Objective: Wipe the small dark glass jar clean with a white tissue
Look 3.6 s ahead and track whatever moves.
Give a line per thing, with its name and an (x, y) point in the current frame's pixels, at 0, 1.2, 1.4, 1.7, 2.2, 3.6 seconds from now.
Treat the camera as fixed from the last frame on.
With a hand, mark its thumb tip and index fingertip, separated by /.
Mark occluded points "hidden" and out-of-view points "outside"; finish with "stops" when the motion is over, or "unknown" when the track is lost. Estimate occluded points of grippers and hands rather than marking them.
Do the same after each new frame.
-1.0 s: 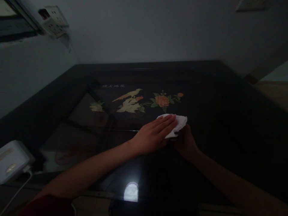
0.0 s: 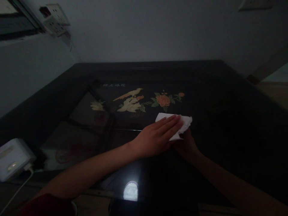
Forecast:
white tissue: (177, 125) (178, 135) (180, 138) (180, 136) (174, 125) (175, 129)
small dark glass jar: hidden hidden (174, 124) (180, 123) (178, 131) hidden
left hand: (172, 141)/(182, 124) (176, 152)/(187, 140) (177, 160)/(187, 146) (171, 150)/(183, 137) (166, 134)/(176, 123) (173, 145)/(180, 127)

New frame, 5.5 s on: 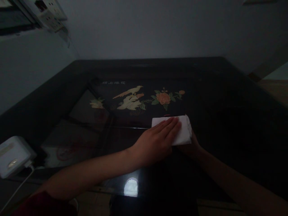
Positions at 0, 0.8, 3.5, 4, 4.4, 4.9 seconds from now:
white tissue: (176, 130) (171, 126) (172, 127) (179, 141) (178, 132) (175, 140)
left hand: (168, 142)/(180, 126) (165, 137)/(177, 126) (164, 137)/(174, 124) (172, 151)/(177, 134) (170, 148)/(178, 125) (173, 156)/(170, 131)

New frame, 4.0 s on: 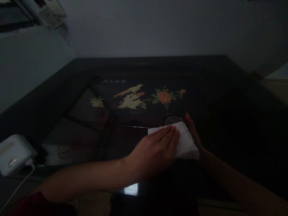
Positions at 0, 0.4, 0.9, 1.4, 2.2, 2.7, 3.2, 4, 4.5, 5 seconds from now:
white tissue: (180, 141) (180, 132) (176, 139) (179, 131) (179, 133) (174, 131) (180, 129) (177, 131) (174, 127) (177, 128)
small dark glass jar: hidden hidden (176, 121) hidden hidden (180, 122) hidden hidden (181, 125) (180, 125)
left hand: (173, 151)/(179, 134) (171, 148)/(180, 125) (174, 156)/(171, 131) (169, 145)/(182, 125) (170, 149)/(181, 126) (168, 144)/(170, 124) (172, 145)/(184, 126) (172, 145)/(182, 125) (170, 139)/(177, 121) (172, 141)/(184, 123)

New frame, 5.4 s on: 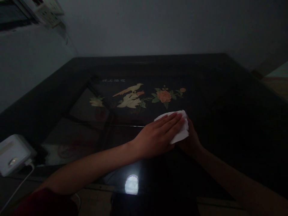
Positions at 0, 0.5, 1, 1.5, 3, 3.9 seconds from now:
white tissue: (176, 127) (170, 123) (173, 124) (171, 127) stops
left hand: (172, 138)/(182, 121) (165, 132)/(171, 117) (169, 135)/(179, 119) (166, 136)/(170, 121) (168, 138)/(170, 122) (165, 138)/(169, 120)

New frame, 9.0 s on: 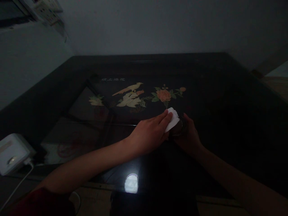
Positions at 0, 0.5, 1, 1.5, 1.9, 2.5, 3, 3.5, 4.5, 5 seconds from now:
white tissue: (172, 120) (173, 125) (173, 121) (172, 127) (177, 137) (181, 131) (176, 122) (181, 135) (181, 129) (167, 131)
small dark glass jar: hidden (179, 119) (179, 119) (178, 120) (177, 118) hidden hidden (177, 116) (190, 107) (191, 97)
left hand: (166, 130)/(172, 114) (167, 135)/(170, 118) (165, 131)/(173, 115) (162, 134)/(167, 119) (169, 145)/(175, 128) (175, 143)/(189, 126) (168, 135)/(174, 116) (174, 147)/(180, 126) (177, 133)/(189, 133) (162, 121)/(167, 112)

